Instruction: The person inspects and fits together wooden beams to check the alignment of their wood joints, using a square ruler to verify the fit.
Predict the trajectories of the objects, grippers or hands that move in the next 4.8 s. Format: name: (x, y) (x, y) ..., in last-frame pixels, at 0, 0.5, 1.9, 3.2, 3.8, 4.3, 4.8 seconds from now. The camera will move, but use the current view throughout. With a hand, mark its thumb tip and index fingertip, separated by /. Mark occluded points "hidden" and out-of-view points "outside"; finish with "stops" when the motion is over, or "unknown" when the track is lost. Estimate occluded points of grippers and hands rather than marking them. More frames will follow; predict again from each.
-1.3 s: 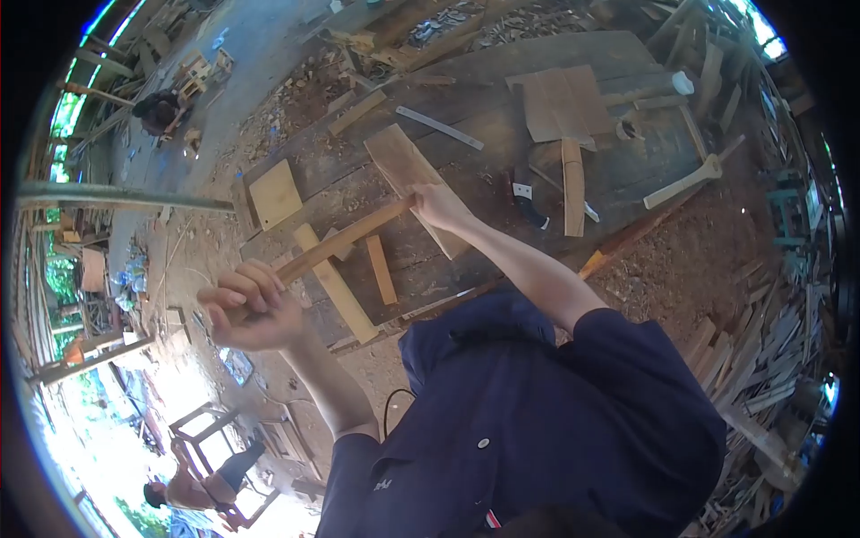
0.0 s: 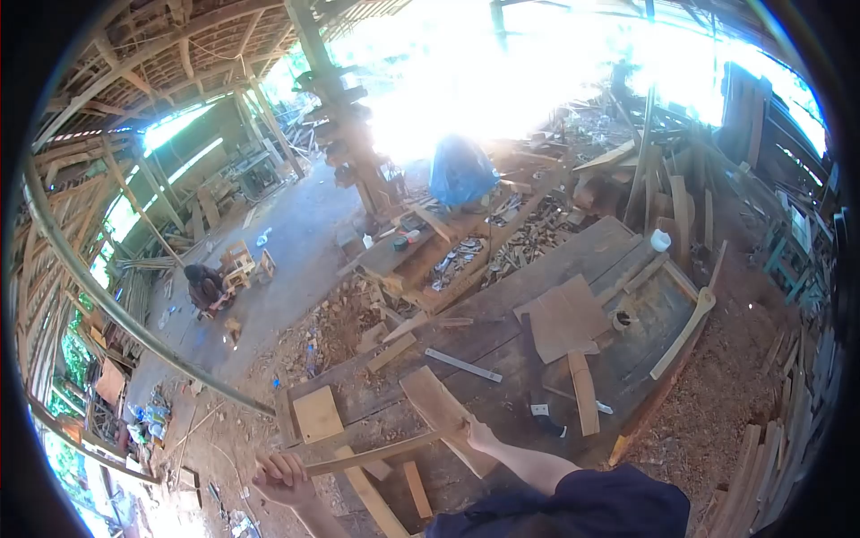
long narrow wooden beam: (372, 455) (390, 454) (381, 459) (381, 437) (376, 443) (383, 436) (380, 436)
left hand: (255, 467)/(276, 476) (262, 471)/(287, 483) (267, 476)/(294, 482) (266, 450)/(289, 453) (257, 461)/(279, 469) (263, 457)/(292, 464) (264, 453)/(288, 464)
right hand: (467, 426)/(467, 417) (465, 431)/(463, 422) (448, 436)/(447, 423) (459, 413)/(455, 403) (453, 416)/(441, 405) (461, 410)/(452, 401) (454, 410)/(443, 399)

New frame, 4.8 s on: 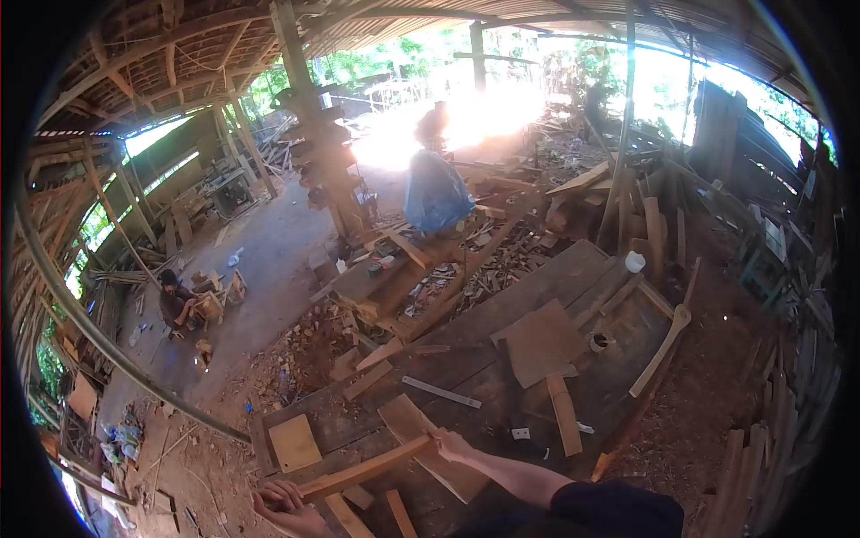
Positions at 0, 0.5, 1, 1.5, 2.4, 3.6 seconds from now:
long narrow wooden beam: (365, 469) (359, 473) (358, 474) (365, 480) (402, 485) (395, 503)
left hand: (251, 492)/(277, 504) (244, 499)/(269, 508) (260, 497)/(284, 503) (275, 507)/(299, 505) (312, 523)/(322, 487) (319, 529)/(337, 534)
right hand: (437, 439)/(424, 428) (431, 443)/(422, 438) (410, 461)/(397, 452) (418, 468)/(407, 457) outside/(347, 501) (445, 495)/(423, 483)

